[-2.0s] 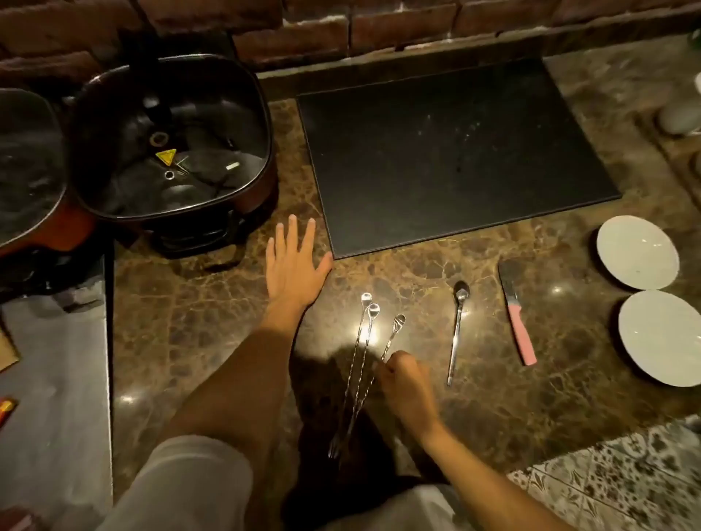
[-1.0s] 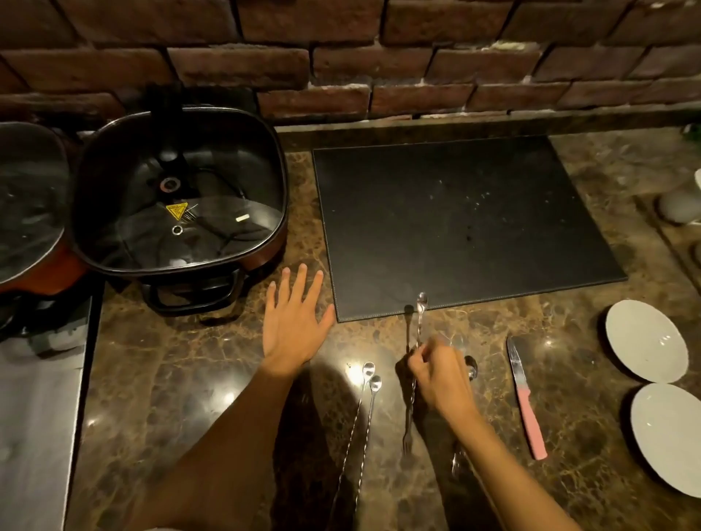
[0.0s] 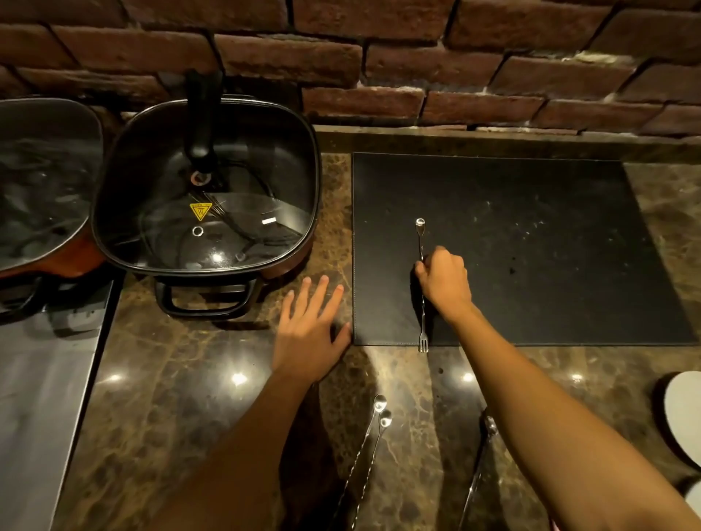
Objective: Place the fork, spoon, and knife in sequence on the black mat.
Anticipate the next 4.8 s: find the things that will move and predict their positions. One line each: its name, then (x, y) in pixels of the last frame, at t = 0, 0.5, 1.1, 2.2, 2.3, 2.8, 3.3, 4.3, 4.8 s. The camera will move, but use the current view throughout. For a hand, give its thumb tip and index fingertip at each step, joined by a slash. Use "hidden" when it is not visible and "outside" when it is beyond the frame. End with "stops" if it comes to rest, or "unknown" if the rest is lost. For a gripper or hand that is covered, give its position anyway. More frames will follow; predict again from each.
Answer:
twisted metal bar spoon with fork end: (368, 476) (368, 476) (362, 495) (393, 285) (393, 288) (400, 289) stops
twisted metal bar spoon with fork end: (357, 462) (357, 462) (357, 462) (357, 462) (357, 462) (357, 462) (358, 458) (375, 317) (373, 285)
right hand: (421, 263)/(430, 268) (395, 420)/(397, 433) (361, 501)/(365, 511) (399, 273)/(399, 284) (398, 277)/(397, 288) (407, 274)/(408, 286) (352, 466)/(368, 485) (377, 310)/(379, 320) (373, 274)/(379, 280)

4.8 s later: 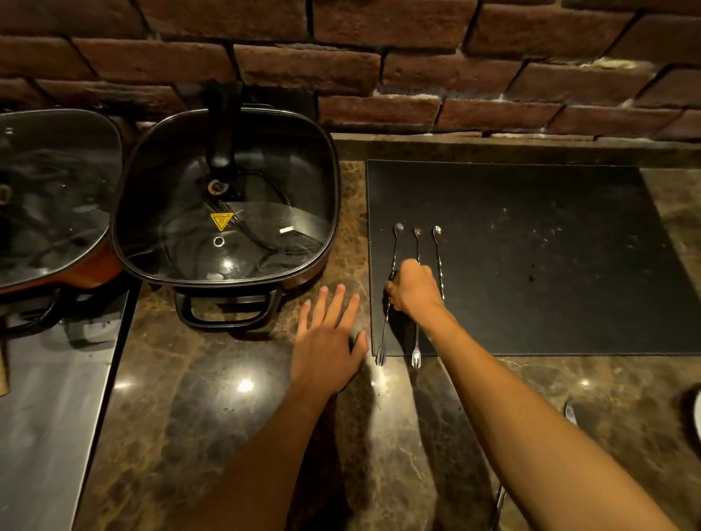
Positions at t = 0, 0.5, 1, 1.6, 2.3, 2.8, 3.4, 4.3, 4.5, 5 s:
metal spoon: (499, 501) (499, 501) (509, 494) (544, 483) (520, 284) (496, 283) stops
pink-handled knife: (571, 415) (571, 415) (571, 415) (571, 415) (571, 415) (571, 415) (571, 415) (562, 288) (544, 278) (544, 278)
left hand: (361, 330)/(351, 294) (360, 331)/(350, 295) (443, 399)/(443, 351) (509, 414)/(511, 371) (509, 417)/(511, 368) (506, 415)/(509, 368) (503, 413)/(507, 367) (507, 411)/(507, 369) (505, 408)/(507, 367) (504, 407)/(506, 366)
right hand: (391, 282)/(398, 288) (462, 316)/(459, 329) (502, 475)/(518, 484) (543, 474)/(540, 481) (520, 278)/(522, 282) (498, 274)/(501, 274) (589, 456)/(613, 474) (560, 295)/(570, 299) (545, 284)/(554, 288) (556, 288)/(561, 296)

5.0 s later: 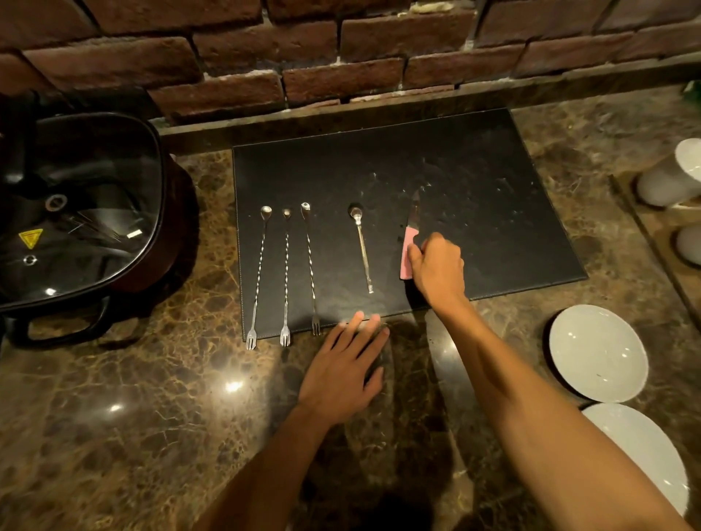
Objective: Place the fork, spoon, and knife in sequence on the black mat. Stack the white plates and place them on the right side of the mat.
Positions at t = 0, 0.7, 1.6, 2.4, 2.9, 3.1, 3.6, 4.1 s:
white saucer plate: (643, 454) (643, 454) (621, 468) (630, 396) (597, 353) (603, 355) (606, 334) (551, 245)
left hand: (379, 366)/(381, 327) (420, 414)/(412, 387) (570, 493)/(601, 484) (565, 413)/(615, 410) (552, 369)/(557, 352) (557, 369)/(564, 352) (557, 344)/(583, 327) (510, 261)/(524, 243)
right hand: (414, 244)/(424, 251) (607, 437)/(600, 431) (666, 453)/(664, 466) (672, 380)/(674, 390) (641, 341)/(641, 346) (642, 340)/(646, 344) (636, 318)/(638, 322) (583, 231)/(582, 231)

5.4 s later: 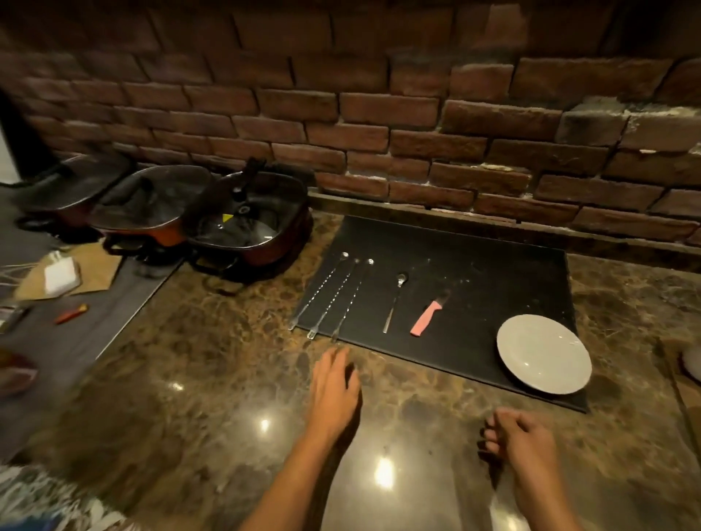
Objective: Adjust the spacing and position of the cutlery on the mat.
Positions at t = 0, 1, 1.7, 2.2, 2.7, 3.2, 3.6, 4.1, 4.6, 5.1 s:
twisted metal bar spoon with fork end: (353, 299) (353, 299) (329, 271) (301, 244) (264, 210) stops
twisted metal bar spoon with fork end: (334, 299) (334, 299) (334, 299) (334, 299) (334, 295) (337, 291) (338, 282) stops
left hand: (352, 371)/(347, 348) (285, 313)/(291, 297) stops
right hand: (497, 411)/(487, 418) (348, 343)/(339, 344) (355, 293)/(353, 294) (347, 286)/(348, 288) (333, 299)/(335, 298) (336, 293)/(341, 293) (316, 292)/(313, 292) stops

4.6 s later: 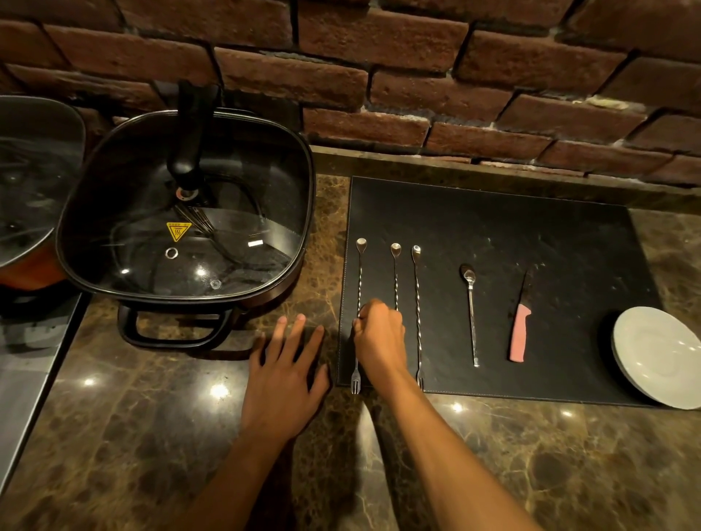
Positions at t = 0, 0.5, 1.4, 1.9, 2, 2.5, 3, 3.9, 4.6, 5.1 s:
twisted metal bar spoon with fork end: (418, 317) (418, 317) (418, 317) (418, 317) (418, 317) (418, 317) (418, 317) (407, 315) (403, 316) (401, 315)
twisted metal bar spoon with fork end: (396, 304) (396, 304) (395, 318) (384, 317) stops
right hand: (361, 318)/(363, 320) (359, 319)/(361, 322) (404, 315)/(404, 316) (390, 311)/(391, 312) (388, 310)/(389, 311) (385, 306)/(386, 309) (385, 306)/(387, 310) (409, 306)/(411, 310) (406, 305)/(409, 310) (431, 303)/(426, 318)

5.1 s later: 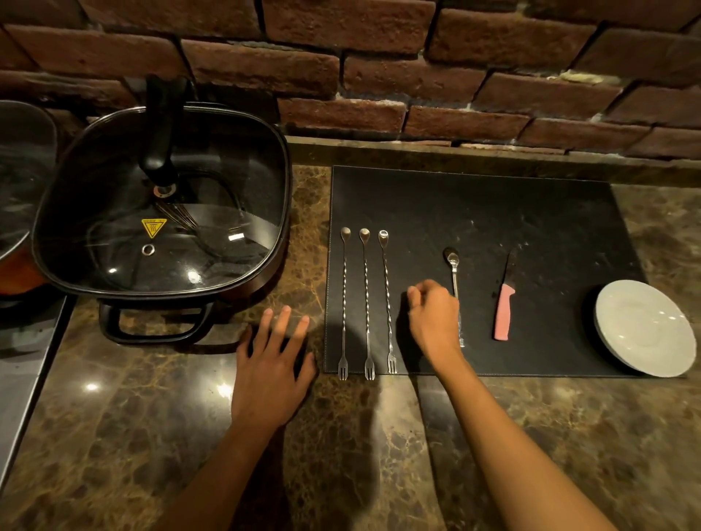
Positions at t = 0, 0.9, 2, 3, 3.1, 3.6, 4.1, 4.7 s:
metal spoon: (456, 291) (467, 295) (461, 290) (434, 289) stops
pink-handled knife: (506, 293) (506, 293) (506, 293) (506, 293) (506, 293) (508, 294) (496, 291) (485, 289)
left hand: (308, 356)/(301, 321) (483, 443)/(482, 397) (482, 438)/(485, 392) (483, 435)/(472, 406) (484, 435)/(473, 405) (480, 436)/(481, 391) stops
right hand: (416, 287)/(412, 302) (457, 296)/(466, 293) (462, 291)/(463, 290) (438, 293)/(440, 287) (438, 292)/(440, 286) (507, 301)/(517, 302) (498, 313)/(507, 309) (492, 314)/(501, 307)

